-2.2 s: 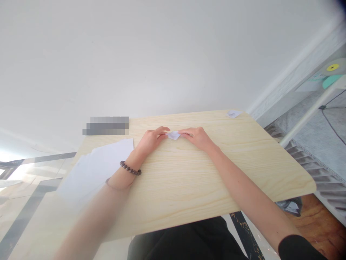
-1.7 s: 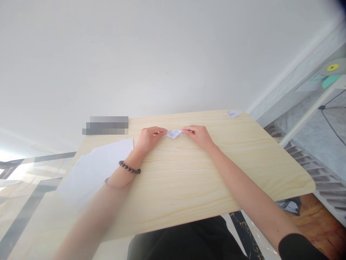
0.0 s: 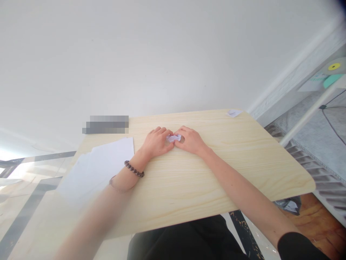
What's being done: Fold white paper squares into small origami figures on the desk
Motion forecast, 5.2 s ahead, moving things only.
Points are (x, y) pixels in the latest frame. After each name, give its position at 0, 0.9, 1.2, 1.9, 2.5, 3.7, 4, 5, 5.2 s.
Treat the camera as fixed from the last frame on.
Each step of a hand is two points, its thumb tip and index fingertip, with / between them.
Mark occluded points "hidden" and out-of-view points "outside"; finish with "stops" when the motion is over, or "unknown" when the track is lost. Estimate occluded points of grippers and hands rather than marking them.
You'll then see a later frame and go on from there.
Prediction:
small white origami figure: (174, 138) (174, 131) (175, 131) (180, 127) hidden (237, 116) stops
left hand: (174, 143)/(174, 137) (166, 132)/(166, 131) (167, 132)/(168, 131) (171, 138)/(171, 129) unknown
right hand: (176, 141)/(175, 137) (183, 132)/(181, 130) (185, 130)/(183, 131) (192, 124)/(189, 125) unknown

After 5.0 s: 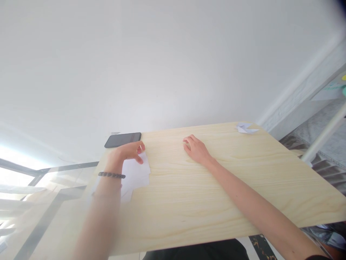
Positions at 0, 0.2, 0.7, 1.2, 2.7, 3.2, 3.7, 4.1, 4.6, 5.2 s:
white paper square: (135, 169) (136, 169) (136, 164) (137, 160) (180, 144) (182, 152) stops
right hand: (187, 145)/(184, 142) (187, 145)/(184, 143) (187, 145)/(183, 143) (186, 145)/(183, 143) (190, 145)/(186, 145) (195, 144)/(185, 142) (190, 144)/(186, 144) stops

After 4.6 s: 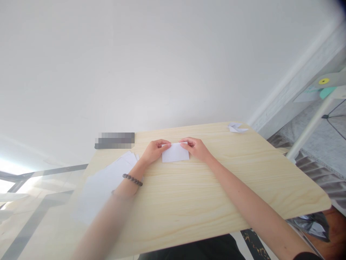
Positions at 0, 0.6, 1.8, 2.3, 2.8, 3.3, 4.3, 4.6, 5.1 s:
white paper square: (176, 152) (176, 152) (177, 156) (175, 157) (174, 155) (174, 152) (183, 153) (186, 153) (177, 159)
right hand: (183, 145)/(180, 144) (183, 146)/(180, 144) (177, 147)/(176, 148) (181, 148)/(180, 150) (188, 147)/(188, 149) (185, 145)/(182, 147) (188, 144)/(187, 145) (191, 144)/(190, 146) (181, 148)/(180, 150)

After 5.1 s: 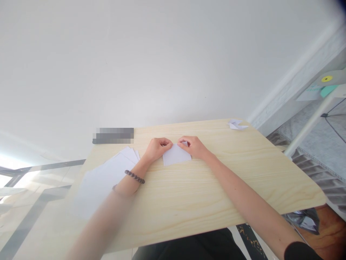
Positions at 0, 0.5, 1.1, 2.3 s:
white paper square: (177, 155) (180, 153) (184, 151) (175, 151)
right hand: (181, 144)/(180, 146) (184, 144)/(183, 146) (188, 141)/(187, 144) (187, 142)/(185, 148)

